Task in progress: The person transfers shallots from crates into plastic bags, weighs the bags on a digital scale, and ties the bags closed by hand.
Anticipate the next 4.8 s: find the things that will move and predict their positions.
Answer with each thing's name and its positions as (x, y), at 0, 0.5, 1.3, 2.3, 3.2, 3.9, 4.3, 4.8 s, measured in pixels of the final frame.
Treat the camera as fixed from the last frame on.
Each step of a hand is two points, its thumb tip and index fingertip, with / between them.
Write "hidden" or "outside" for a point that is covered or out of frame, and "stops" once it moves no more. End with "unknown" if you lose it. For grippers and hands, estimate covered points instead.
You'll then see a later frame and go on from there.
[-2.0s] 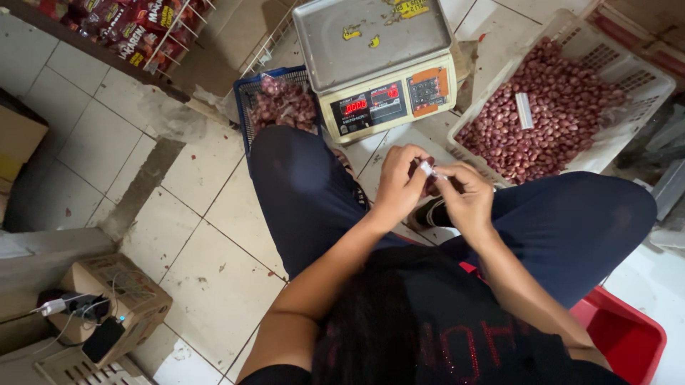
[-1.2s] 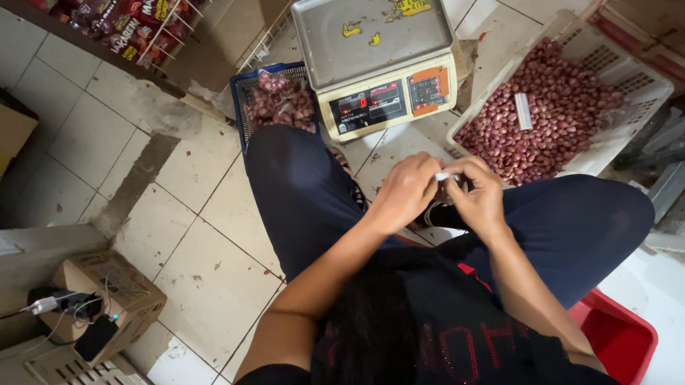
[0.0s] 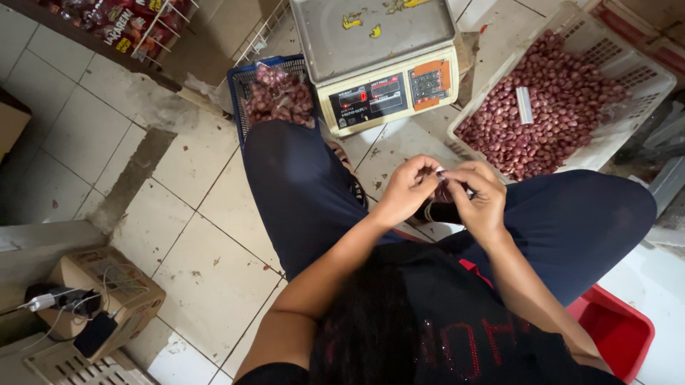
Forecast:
small tied bag of shallots: (443, 188) (440, 185) (460, 186) (446, 187) (460, 194) (462, 222) (457, 218) (381, 112)
left hand: (438, 177)/(441, 172) (433, 176)/(438, 168) (449, 186)/(457, 171) (438, 173)/(436, 170) (452, 189)/(454, 185) (471, 211)/(468, 209) (465, 202)/(469, 206) (378, 77)/(387, 89)
right hand: (449, 181)/(447, 171) (445, 183)/(444, 173) (458, 171)/(466, 171) (441, 181)/(448, 176) (449, 188)/(451, 174) (489, 178)/(480, 189) (495, 169)/(486, 170) (506, 153)/(503, 144)

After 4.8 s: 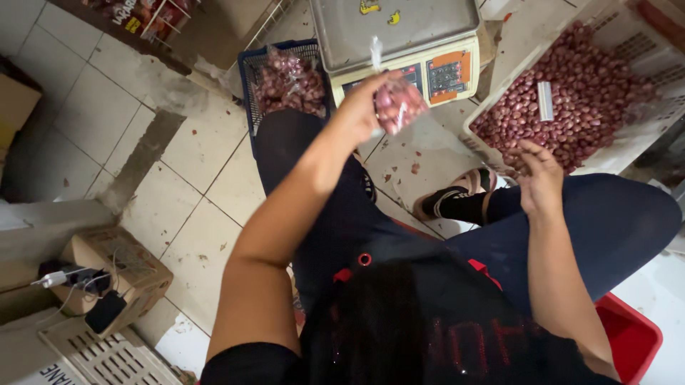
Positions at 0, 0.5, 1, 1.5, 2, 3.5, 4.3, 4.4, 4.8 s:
small tied bag of shallots: (397, 105) (371, 35) (366, 42) (366, 42) (355, 39) hidden hidden hidden hidden
folded white bundle of plastic bags: (545, 102) (545, 102) (545, 102) (545, 102) (545, 102) (545, 102) (529, 82) (514, 92) (458, 151)
left hand: (396, 68)/(404, 81) (359, 15)/(358, 12) (353, 21)/(330, 2) (336, 55)/(334, 29) (337, 25)/(334, 25) (432, 136)/(425, 126) (481, 131)/(473, 124) (490, 127)/(479, 113) (468, 137)/(468, 138)
right hand: (525, 152)/(522, 142) (525, 149)/(524, 140) (513, 150)/(513, 141) (507, 152)/(506, 141) (511, 148)/(509, 140) (521, 120)/(528, 106) (532, 90)/(546, 75) (519, 111)/(523, 102) (474, 164)/(472, 164)

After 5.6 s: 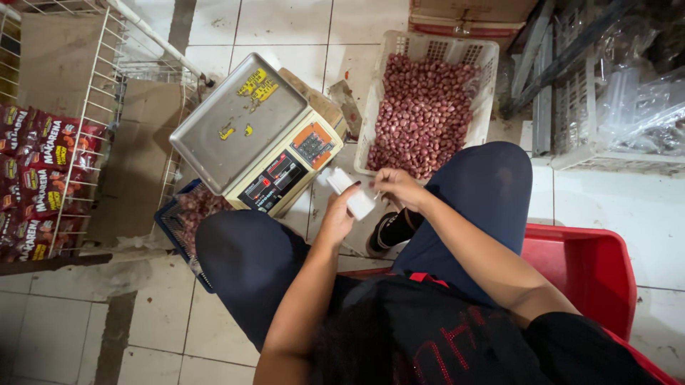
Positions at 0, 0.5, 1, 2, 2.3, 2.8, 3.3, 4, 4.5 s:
folded white bundle of plastic bags: (350, 194) (356, 196) (364, 184) (379, 184) (403, 92) stops
clear plastic bag: hidden hidden (378, 163) (446, 91) (464, 87) (397, 190) (386, 197) (355, 191) (347, 186)
left hand: (358, 183)/(358, 179) (365, 187)/(367, 182) (369, 175)/(370, 171) (381, 165)/(388, 158) (417, 110)/(416, 100) (404, 198)/(374, 156) (369, 208)/(367, 204) (322, 216)/(325, 216) (307, 207)/(309, 217)
right hand: (370, 186)/(372, 184) (365, 194)/(363, 190) (391, 161)/(386, 157) (463, 95)/(464, 92) (467, 103)/(463, 91) (393, 191)/(388, 189) (401, 166)/(395, 161) (390, 152)/(390, 154) (388, 152)/(388, 152)

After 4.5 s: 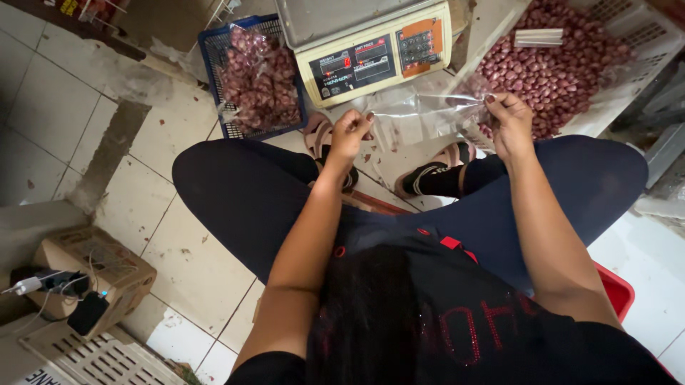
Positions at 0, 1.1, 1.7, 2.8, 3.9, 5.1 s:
clear plastic bag: (426, 112) (426, 117) (416, 139) (420, 129) (422, 160) (423, 152)
left hand: (374, 111)/(369, 123) (372, 110)/(368, 126) (397, 126)/(402, 123) (402, 123)/(400, 130) (426, 128)/(435, 132) (426, 142)/(429, 143)
right hand: (489, 99)/(490, 98) (485, 96)/(484, 101) (447, 121)/(450, 97) (440, 115)/(442, 115) (419, 131)/(419, 123) (428, 113)/(428, 101)

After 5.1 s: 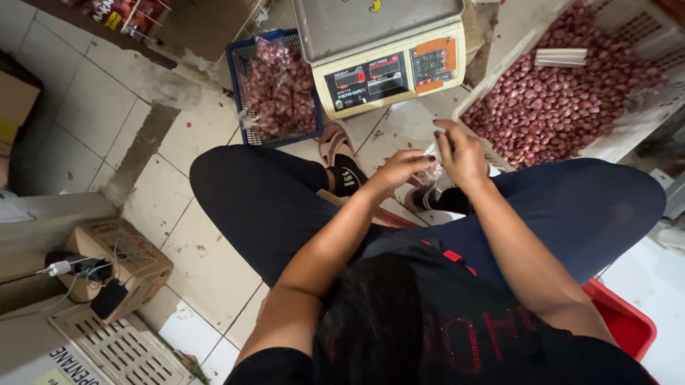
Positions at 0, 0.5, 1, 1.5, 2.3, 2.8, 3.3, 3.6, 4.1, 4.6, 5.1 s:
clear plastic bag: (431, 171) (420, 157) (418, 121) (397, 52) outside (424, 7) (501, 117) (550, 112) (639, 99) (548, 14) (548, 2)
left hand: (435, 161)/(440, 162) (427, 137)/(422, 143) (434, 149)/(429, 145) (379, 42)/(382, 30) outside outside (509, 115)/(507, 111) (560, 118)/(558, 117) (628, 97)/(632, 85) (539, 10)/outside outside
right hand: (437, 133)/(437, 121) (420, 150)/(423, 147) (445, 137)/(453, 132) (442, 96)/(446, 80) outside outside (499, 111)/(508, 97) (560, 120)/(575, 107) (645, 114)/(668, 106) (549, 91)/(563, 79) (541, 100)/(576, 76)

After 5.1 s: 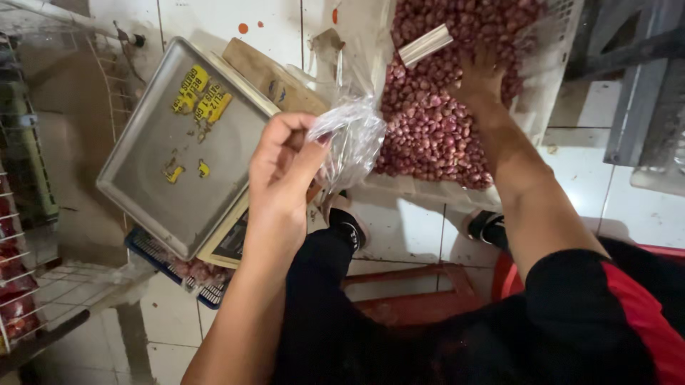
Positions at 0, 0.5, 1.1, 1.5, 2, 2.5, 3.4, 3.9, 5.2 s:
clear plastic bag: (349, 139) (353, 137) (383, 119) (382, 113) (432, 119) (460, 150) (473, 161) (464, 154) (455, 178)
white plastic crate of shallots: (471, 91) (471, 91) (463, 89) (457, 131) (460, 181) stops
left hand: (320, 141)/(318, 128) (326, 134)/(325, 126) (356, 114)/(353, 110) (359, 111)/(358, 105) (415, 112)/(409, 104) (470, 126)/(467, 119) (466, 129)/(461, 115) (464, 132)/(463, 120) (475, 149)/(475, 132)
right hand: (441, 86)/(458, 42) (432, 121)/(454, 100) (432, 172)/(434, 144) (420, 205)/(419, 182) (431, 159)/(427, 145) (480, 135)/(482, 156) (500, 168)/(498, 159) (470, 173)/(459, 132) (477, 162)/(485, 156)

